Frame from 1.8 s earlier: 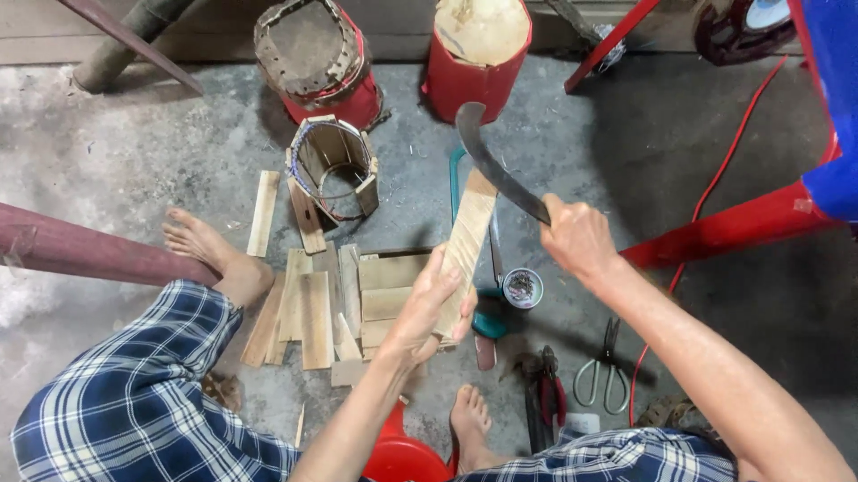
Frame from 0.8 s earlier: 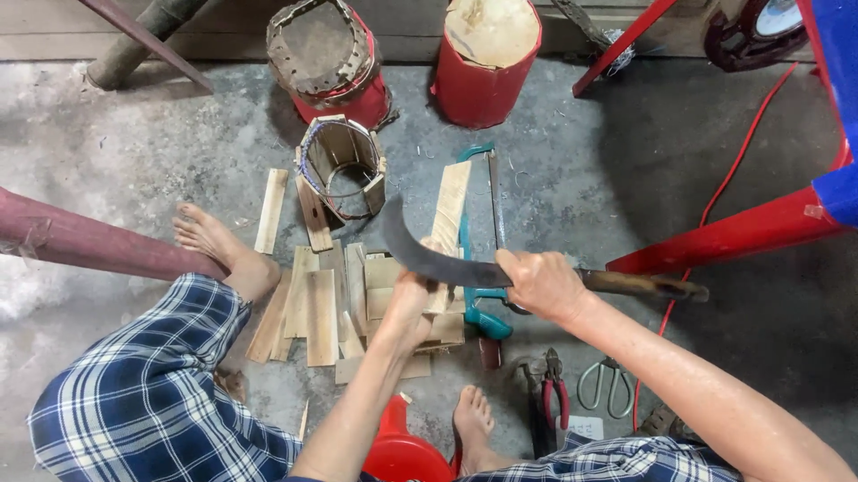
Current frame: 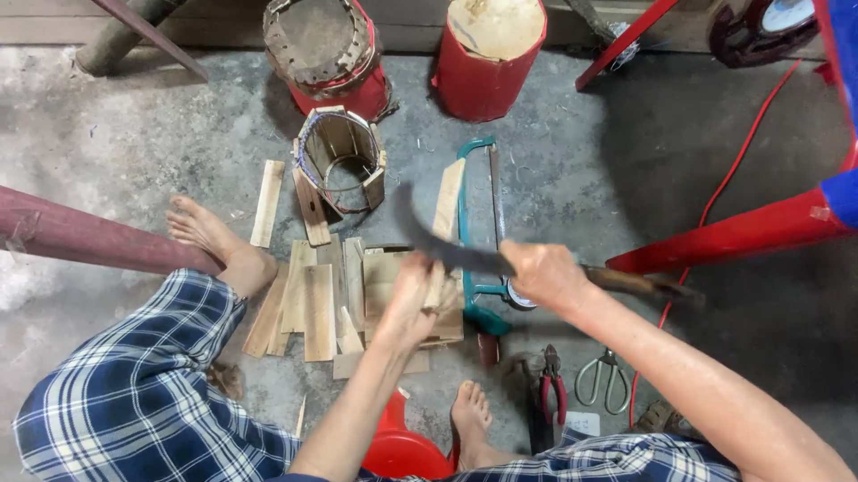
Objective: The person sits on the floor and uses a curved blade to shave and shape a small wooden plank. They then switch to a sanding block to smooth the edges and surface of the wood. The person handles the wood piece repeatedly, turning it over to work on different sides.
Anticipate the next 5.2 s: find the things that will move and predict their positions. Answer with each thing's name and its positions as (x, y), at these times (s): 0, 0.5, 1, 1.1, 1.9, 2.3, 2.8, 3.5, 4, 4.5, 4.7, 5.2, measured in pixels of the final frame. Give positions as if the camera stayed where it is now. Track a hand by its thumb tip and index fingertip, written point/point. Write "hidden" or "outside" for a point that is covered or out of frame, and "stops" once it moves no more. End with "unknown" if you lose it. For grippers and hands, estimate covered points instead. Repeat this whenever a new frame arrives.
light wooden plank: (445, 225) (394, 214) (392, 219) (398, 222) (395, 228) (400, 216) (432, 218) (443, 244) (442, 225) (442, 229) (445, 237) (445, 241)
curved blade with wooden handle: (489, 261) (582, 196) (581, 312) (576, 326) (581, 292) stops
reddish sanding block: (488, 349) (488, 349) (488, 349) (488, 349) (508, 351) (516, 352) (694, 184) (460, 161) (473, 183) (479, 173) stops
left hand: (440, 254)/(447, 255) (383, 227)/(397, 228) (387, 230)/(402, 229) (393, 232)/(407, 230) (392, 231)/(405, 239) (394, 220)/(416, 221) (417, 234)/(450, 215) (428, 253)/(440, 223) (422, 241)/(439, 213) (429, 243)/(438, 210) (430, 254)/(440, 222) (427, 257)/(446, 231)
right hand: (517, 265)/(517, 264) (588, 216)/(605, 242) (576, 344)/(586, 352) (567, 355)/(582, 366) (473, 346)/(494, 352) (455, 383)/(466, 381) (678, 191)/(693, 187) (472, 158)/(494, 141) (480, 172)/(483, 145) (482, 167)/(491, 157) (482, 168)/(495, 153) (484, 161)/(495, 148)

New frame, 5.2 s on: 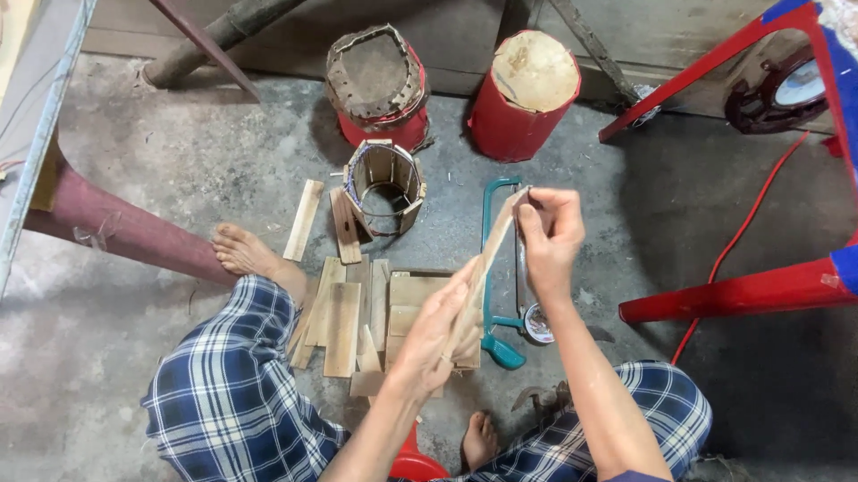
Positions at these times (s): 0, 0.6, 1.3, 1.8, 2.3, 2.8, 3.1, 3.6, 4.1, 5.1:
reddish sanding block: (527, 214) (496, 220) (506, 216) (513, 209) (526, 212) (516, 214) (494, 228) stops
left hand: (465, 286)/(481, 263) (462, 285)/(488, 263) (466, 287)/(499, 275) (467, 287)/(500, 275) (468, 288)/(499, 267) (472, 292)/(502, 275) (467, 291)/(497, 275) (466, 291)/(496, 276) (465, 293)/(497, 276) (463, 294)/(490, 278)
right hand: (523, 202)/(534, 192) (494, 221)/(504, 210) (502, 212)/(509, 206) (514, 203)/(519, 197) (533, 207)/(544, 199) (517, 210)/(521, 204) (495, 227)/(500, 217) (495, 230)/(498, 220) (497, 229)/(501, 221) (494, 230)/(495, 226)

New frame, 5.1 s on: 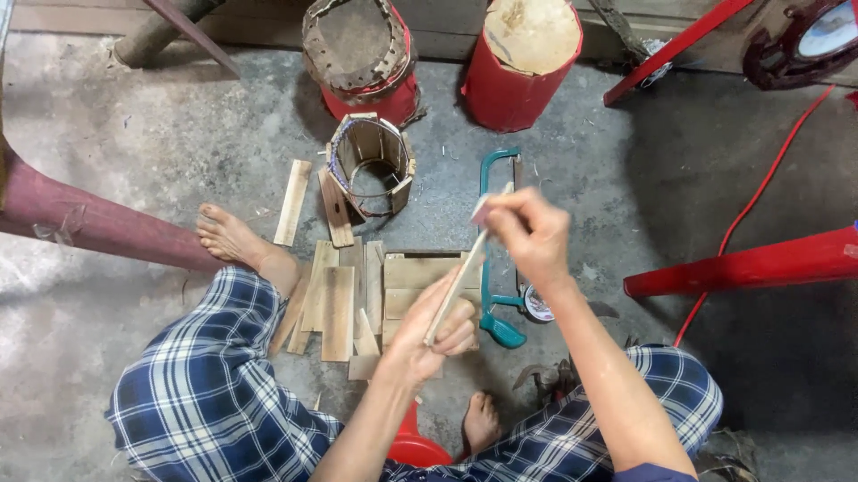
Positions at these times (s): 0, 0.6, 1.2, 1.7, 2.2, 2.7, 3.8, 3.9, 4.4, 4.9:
reddish sanding block: (483, 210) (482, 220) (507, 191) (512, 194) (504, 215) (499, 217) (498, 216) (519, 190) (519, 188) (512, 190)
left hand: (454, 277)/(483, 258) (450, 272)/(445, 237) (460, 282)/(458, 245) (459, 281)/(454, 241) (463, 279)/(459, 236) (463, 285)/(458, 240) (456, 279)/(452, 236) (467, 284)/(463, 241) stops
right hand: (485, 207)/(486, 202) (484, 215)/(484, 207) (518, 186)/(512, 181) (515, 189)/(515, 173) (506, 198)/(507, 210) (498, 206)/(503, 219) (498, 204)/(499, 220) (524, 183)/(518, 196) (523, 180)/(520, 195) (506, 186)/(506, 198)

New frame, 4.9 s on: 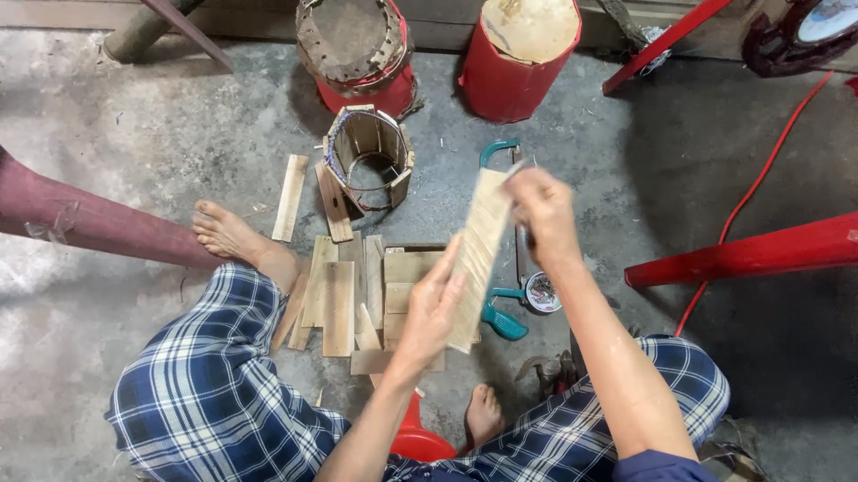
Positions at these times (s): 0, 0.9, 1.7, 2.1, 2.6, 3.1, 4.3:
reddish sanding block: (513, 181) (509, 191) (523, 180) (500, 210) (499, 209) (520, 180) (501, 208)
right hand: (507, 177)/(507, 189) (507, 184)/(508, 199) (525, 170)/(521, 186) (497, 196)/(503, 213) (497, 198)/(498, 209) (520, 174)/(518, 187) (496, 199)/(497, 211)

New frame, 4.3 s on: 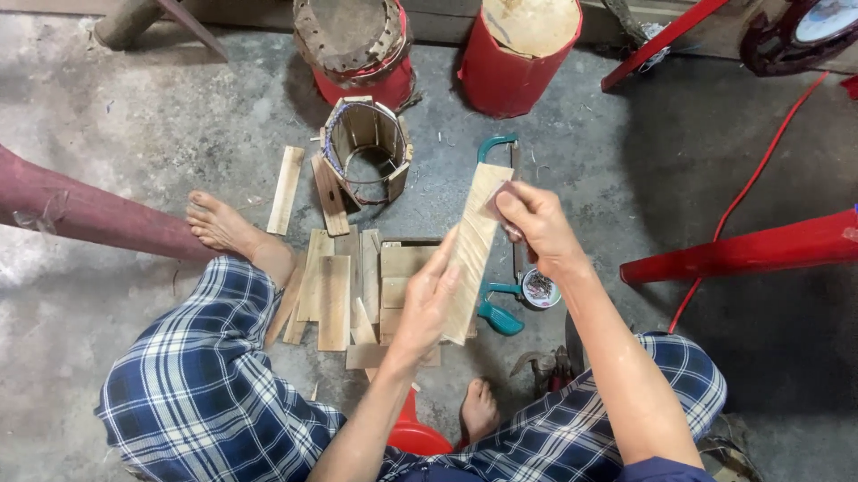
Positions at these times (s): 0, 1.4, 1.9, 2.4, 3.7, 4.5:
light wooden plank: (473, 249) (476, 252) (487, 259) (474, 250) (473, 266) (480, 269)
reddish sanding block: (500, 204) (503, 203) (535, 186) (534, 192) (521, 199) (529, 187)
left hand: (456, 266)/(456, 228) (461, 270)/(460, 232) (469, 272)/(470, 236) (453, 261)/(463, 227) (464, 276)/(489, 246) (470, 278)/(502, 258)
right hand: (495, 195)/(496, 206) (500, 191)/(498, 203) (536, 166)/(523, 190) (533, 175)/(526, 181) (499, 199)/(511, 168) (523, 176)/(526, 166)

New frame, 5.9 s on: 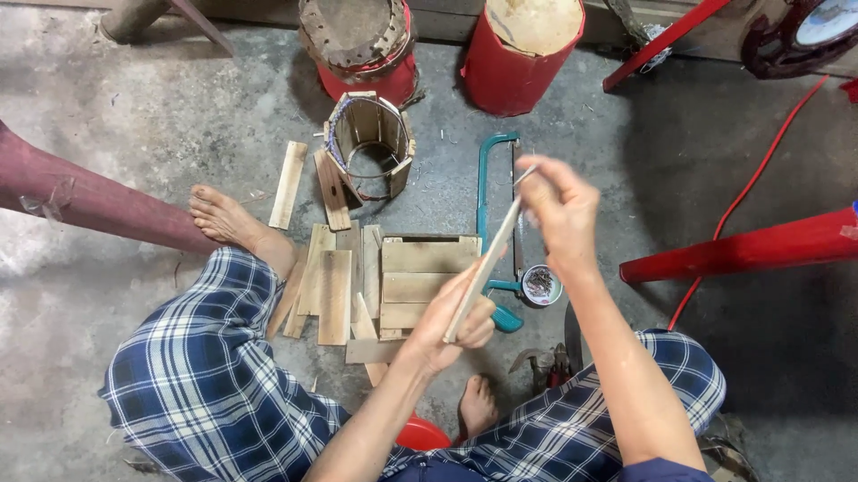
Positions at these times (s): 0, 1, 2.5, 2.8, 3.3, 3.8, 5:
reddish sanding block: (527, 183) (524, 185) (546, 179) (545, 180) (527, 187) (524, 187) (538, 185)
left hand: (476, 273)/(504, 248) (475, 272)/(504, 247) (477, 277)/(505, 248) (477, 277)/(503, 250) (477, 271)/(510, 261) (478, 267)/(500, 282) (478, 271)/(517, 274)
right hand: (521, 173)/(521, 160) (518, 180)/(515, 159) (551, 161)/(555, 152) (544, 164)/(548, 155) (526, 174)/(529, 165) (527, 178)/(528, 169) (541, 174)/(544, 167)

